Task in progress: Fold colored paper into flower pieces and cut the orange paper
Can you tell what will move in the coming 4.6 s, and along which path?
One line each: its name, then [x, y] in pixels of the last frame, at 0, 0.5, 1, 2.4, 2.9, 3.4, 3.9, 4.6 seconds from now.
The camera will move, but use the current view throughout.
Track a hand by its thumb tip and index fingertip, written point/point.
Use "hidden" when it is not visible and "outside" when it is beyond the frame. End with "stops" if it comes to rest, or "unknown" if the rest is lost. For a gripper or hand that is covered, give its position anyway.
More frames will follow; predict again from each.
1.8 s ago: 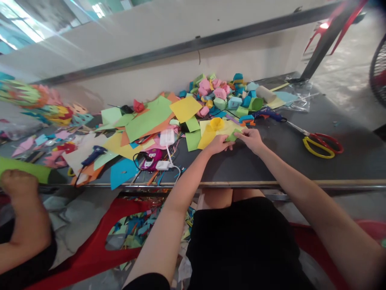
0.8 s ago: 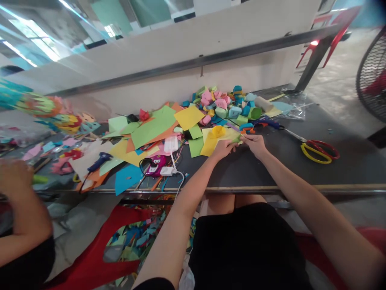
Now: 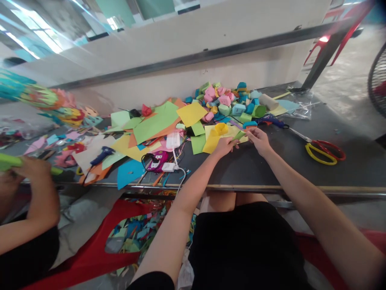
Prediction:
left hand: [238, 140]/[239, 146] [240, 140]/[238, 148] [240, 139]/[238, 146] [241, 141]/[237, 149] [241, 140]/[237, 147] [241, 141]/[237, 147] [241, 145]/[235, 152] [241, 147]/[238, 135]
right hand: [246, 132]/[247, 134] [246, 132]/[247, 136] [243, 138]/[244, 135] [242, 137]/[243, 144] [242, 136]/[244, 138] [243, 136]/[245, 139] [241, 138]/[243, 142] [243, 130]/[244, 136]

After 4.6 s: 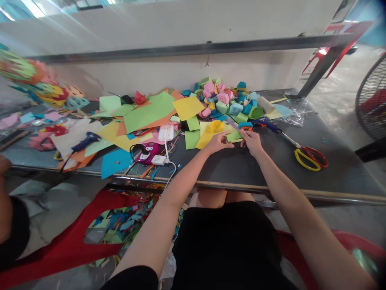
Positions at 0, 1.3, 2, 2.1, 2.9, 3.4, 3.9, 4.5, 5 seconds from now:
light green folded paper strip: [235, 137] [237, 140] [234, 139] [234, 137] [230, 134] [228, 133] [226, 134] [229, 137] [233, 140]
left hand: [235, 145]/[232, 134] [229, 133]/[228, 136] [231, 139]/[230, 141] [230, 139]/[228, 141] [231, 138]/[228, 130] [230, 139]/[226, 130] [228, 138]/[228, 129] [230, 135]/[225, 139] [224, 140]/[219, 137]
right hand: [239, 129]/[239, 136] [235, 137]/[233, 133] [229, 145]/[229, 136] [229, 143]/[230, 134] [232, 138]/[230, 136] [231, 141]/[231, 139] [233, 138]/[231, 142] [236, 138]/[234, 135] [240, 133]/[242, 142]

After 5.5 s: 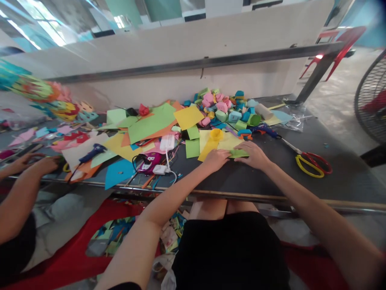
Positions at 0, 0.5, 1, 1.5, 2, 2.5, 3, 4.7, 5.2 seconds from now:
light green folded paper strip: [238, 154] [233, 151] [235, 152] [236, 151] [236, 151] [237, 154] [236, 150] [225, 161] [227, 160]
left hand: [229, 159]/[232, 155] [230, 158]/[231, 156] [229, 157]/[230, 158] [228, 155]/[230, 156] [228, 152]/[226, 154] [230, 150]/[224, 152] [230, 160]/[234, 155] [229, 160]/[230, 156] [224, 160]/[230, 164]
right hand: [236, 154]/[234, 148] [236, 155]/[233, 157] [242, 154]/[241, 156] [241, 155]/[239, 157] [246, 153]/[245, 154] [246, 154]/[247, 151] [250, 148]/[252, 144] [244, 160]/[237, 160] [235, 163]/[231, 159]

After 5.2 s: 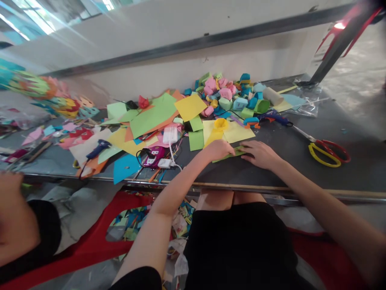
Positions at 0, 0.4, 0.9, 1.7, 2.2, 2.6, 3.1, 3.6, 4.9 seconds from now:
light green folded paper strip: [234, 152] [235, 151] [236, 148] [239, 146] [241, 146] [241, 147] [242, 148] [245, 149] [248, 149]
left hand: [231, 152]/[236, 157] [228, 155]/[226, 154] [229, 152]/[228, 153] [228, 146]/[228, 149] [229, 146]/[224, 150] [229, 147]/[233, 144] [238, 152]/[240, 152] [235, 156]/[244, 150] [236, 164]/[239, 153]
right hand: [242, 155]/[238, 151] [243, 153]/[240, 151] [250, 150]/[241, 149] [245, 145]/[253, 149] [245, 145]/[253, 146] [249, 143]/[252, 143] [246, 149]/[243, 149] [253, 149]/[249, 149] [254, 156]/[250, 148]

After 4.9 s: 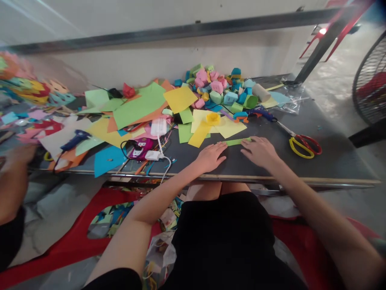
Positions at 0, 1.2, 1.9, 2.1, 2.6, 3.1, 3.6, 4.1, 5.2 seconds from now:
light green folded paper strip: [235, 142] [228, 146] [234, 131] [233, 126] [232, 124] [231, 129] [233, 131] [238, 126] [233, 126]
left hand: [224, 156]/[227, 145] [224, 147]/[224, 143] [241, 132]/[230, 136] [238, 127]/[228, 131] [236, 130]/[232, 135] [237, 133]/[235, 137] [240, 139]/[235, 141] [239, 141]/[233, 144] [231, 125]/[230, 128]
right hand: [241, 148]/[238, 142] [237, 150]/[226, 148] [232, 127]/[236, 133] [230, 122]/[233, 129] [233, 118]/[236, 124] [233, 121]/[235, 125] [235, 119]/[237, 123] [244, 114]/[244, 119] [230, 125]/[232, 127]

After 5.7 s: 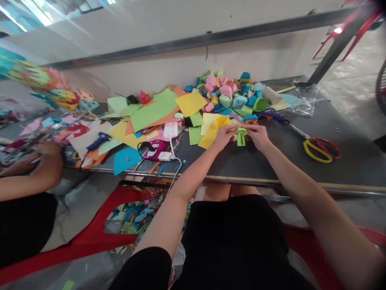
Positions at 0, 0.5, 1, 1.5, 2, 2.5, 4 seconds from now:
light green folded paper strip: [241, 136] [241, 133] [238, 129] [237, 138] [236, 145] [236, 144] [239, 142]
left hand: [240, 128]/[240, 127] [242, 127]/[240, 124] [240, 126]/[235, 133] [236, 129]/[231, 117] [229, 148]/[232, 147] [229, 142]/[228, 146] [226, 149]/[229, 144]
right hand: [241, 129]/[242, 129] [242, 127]/[241, 125] [240, 127]/[241, 132] [235, 138]/[236, 139] [242, 146]/[238, 148] [244, 142]/[240, 145] [251, 147]/[245, 139]

